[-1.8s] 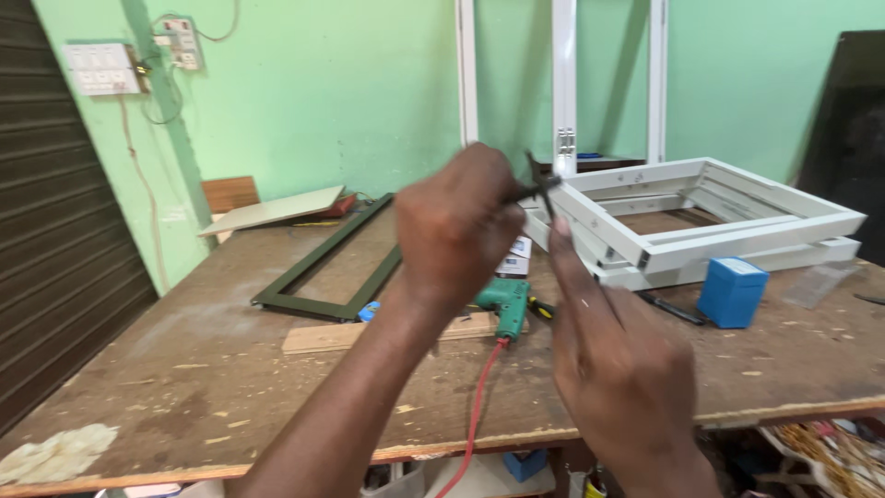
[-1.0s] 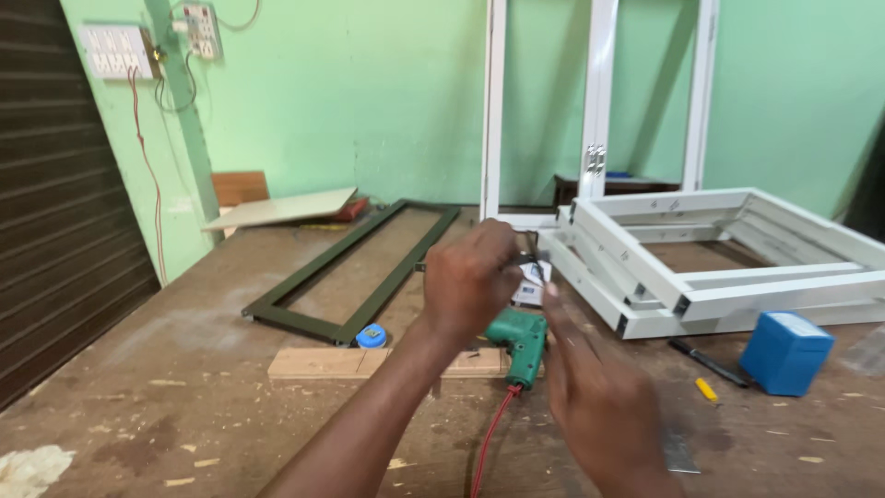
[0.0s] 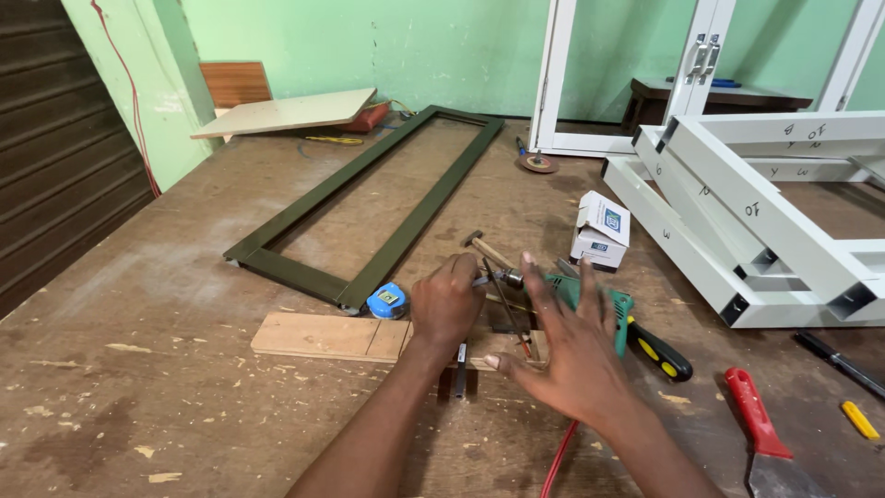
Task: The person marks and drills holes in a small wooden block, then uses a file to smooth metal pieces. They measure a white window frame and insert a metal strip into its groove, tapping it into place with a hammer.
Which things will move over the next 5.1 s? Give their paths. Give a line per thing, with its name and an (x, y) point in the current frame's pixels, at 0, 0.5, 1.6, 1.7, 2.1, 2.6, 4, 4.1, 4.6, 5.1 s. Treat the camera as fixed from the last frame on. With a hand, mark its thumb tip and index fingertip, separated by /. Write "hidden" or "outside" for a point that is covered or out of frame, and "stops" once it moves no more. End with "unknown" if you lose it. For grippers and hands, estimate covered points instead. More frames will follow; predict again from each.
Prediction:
metal file with orange tip: (506, 304) (511, 305) (499, 376) stops
dark metal hinge strip: (480, 281) (487, 284) (488, 282) (486, 282) (505, 301) (512, 309) (500, 287) (492, 279) (483, 276) (451, 313)
left hand: (475, 282)/(471, 274) (483, 281)/(475, 278) (481, 282)/(474, 279) (481, 283)/(473, 279) (501, 296)/(497, 288) (515, 309)/(507, 299) (485, 291)/(481, 282) (476, 283)/(473, 277) (481, 288)/(468, 268) (500, 266)/(512, 223)
right hand: (495, 367)/(523, 261) (506, 341)/(523, 291) (499, 341)/(556, 253) (494, 358)/(556, 251) (520, 326)/(534, 277) (531, 325)/(540, 289) (553, 299)/(558, 273) (542, 313)/(557, 290) (480, 386)/(514, 313) (504, 328)/(560, 232)

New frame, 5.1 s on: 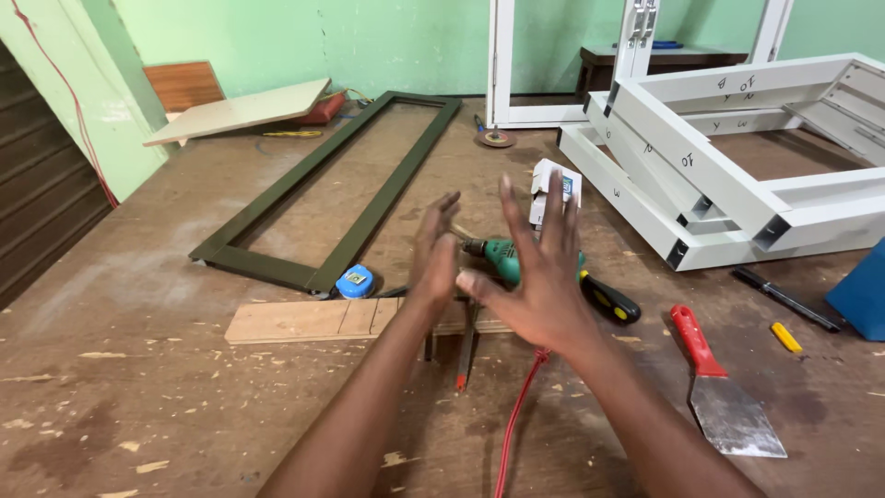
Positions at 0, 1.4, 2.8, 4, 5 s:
blue tape measure: (355, 282) (377, 270) (627, 114) (876, 168) outside
white window frame: (774, 136) (774, 136) (774, 136) (774, 136) (791, 154)
left hand: (453, 234)/(462, 193) (371, 269)/(373, 245) (592, 122)/(623, 119) (758, 193)/(766, 192) (853, 188)/(838, 160)
right hand: (456, 288)/(498, 193) (631, 372)/(637, 328) (650, 78)/(646, 55) outside outside

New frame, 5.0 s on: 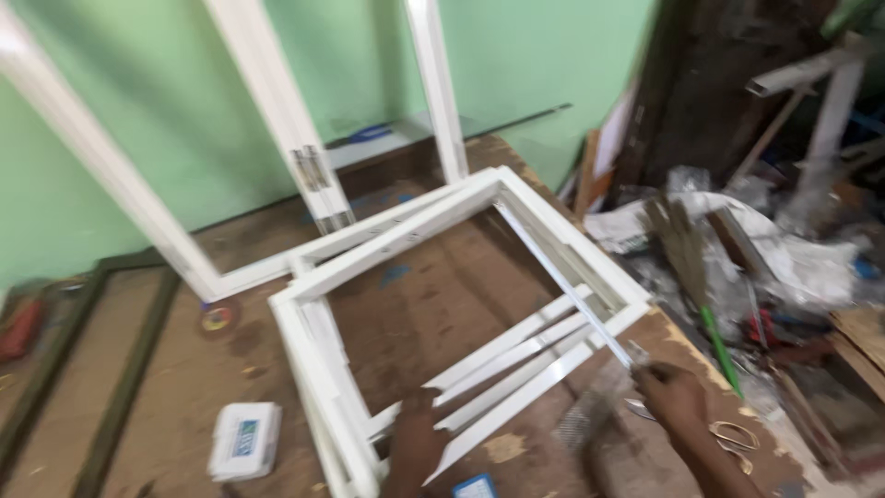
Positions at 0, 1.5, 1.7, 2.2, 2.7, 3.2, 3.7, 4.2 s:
blue tape measure: (647, 376) (627, 313) (626, 316) (634, 313) (655, 332) (525, 284) (498, 277) (574, 241)
white window frame: (449, 318) (447, 309) (444, 308) (443, 311) (454, 300) (455, 296) (467, 307) (451, 319)
left hand: (442, 430)/(439, 391) (462, 454)/(453, 433) (469, 464)/(454, 431) (459, 471)/(454, 431) (445, 449)/(434, 428) (340, 407)/(285, 382) (334, 424)/(298, 388) (333, 425)/(301, 390)
right hand: (638, 370)/(639, 377) (618, 298)/(622, 311) (617, 298)/(620, 311) (624, 294)/(630, 304) (637, 308)/(638, 314) (504, 291)/(512, 287) (482, 284)/(488, 282) (554, 245)/(557, 238)

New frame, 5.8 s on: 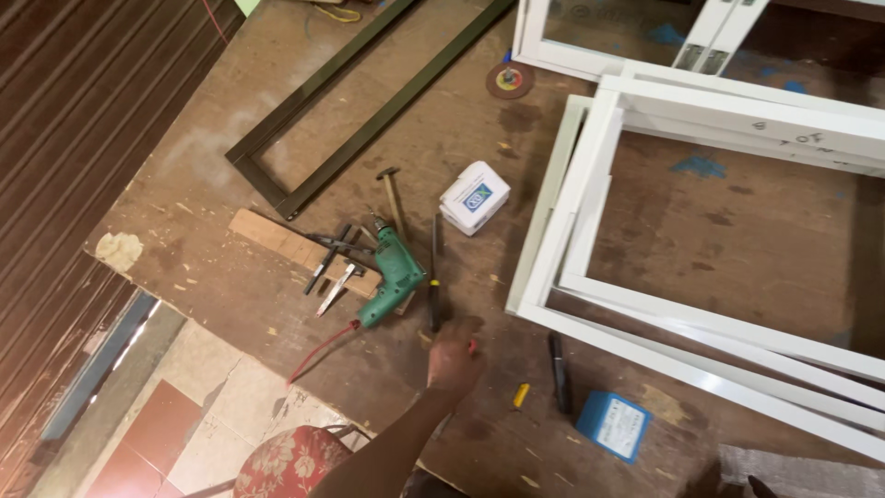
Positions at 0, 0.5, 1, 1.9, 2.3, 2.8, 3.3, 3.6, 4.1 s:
dark metal hinge strip: (339, 245) (339, 245) (353, 230) (662, 347) (660, 281) (607, 172) (605, 145) stops
white window frame: (740, 242) (740, 242) (740, 242) (740, 242) (740, 242) (754, 275) (741, 273) stops
left hand: (479, 355)/(482, 324) (333, 289)/(319, 269) (331, 255)/(345, 239) (654, 313)/(671, 309) (634, 243)/(639, 233) (556, 219)/(559, 189) stops

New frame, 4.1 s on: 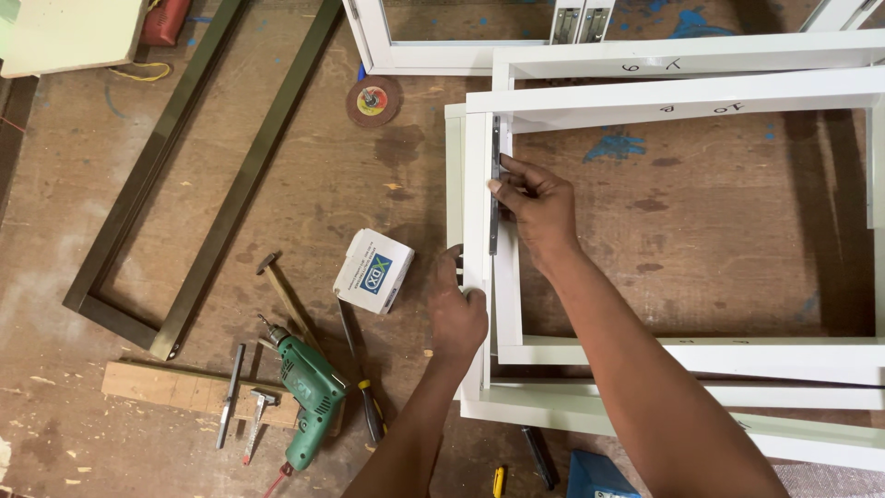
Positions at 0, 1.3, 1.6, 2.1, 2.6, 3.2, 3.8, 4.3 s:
dark metal hinge strip: (494, 185) (494, 168) (494, 172) (493, 172) (495, 185) (494, 191) (494, 189) (494, 180)
left hand: (469, 293)/(463, 249) (469, 292)/(461, 244) (468, 293)/(459, 247) (436, 202)/(457, 157) (486, 167)/(501, 157) (490, 162)/(494, 163) (482, 166)/(502, 155) (487, 167)/(508, 139)
right hand: (490, 184)/(496, 160) (473, 174)/(492, 164) (466, 190)/(494, 161) (456, 216)/(501, 157) (472, 210)/(497, 191) (481, 218)/(490, 206) (491, 215)/(498, 202) (491, 213)/(494, 204)

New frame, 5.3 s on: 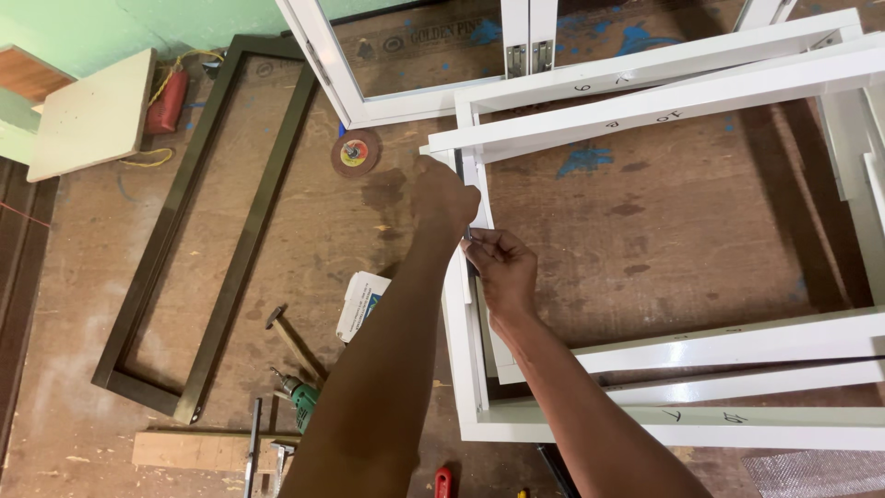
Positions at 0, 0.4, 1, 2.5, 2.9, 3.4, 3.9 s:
dark metal hinge strip: (465, 221) (465, 215) (464, 189) (464, 214) (464, 215) (471, 268) (491, 367)
left hand: (472, 189)/(425, 167) (468, 193)/(417, 164) (476, 201)/(429, 176) (443, 219)/(446, 197) stops
right hand: (467, 245)/(469, 235) (466, 244)/(470, 236) (468, 246)/(468, 232) (468, 230)/(467, 209) (463, 225)/(463, 209) (469, 292)/(469, 278) (487, 380)/(489, 341)

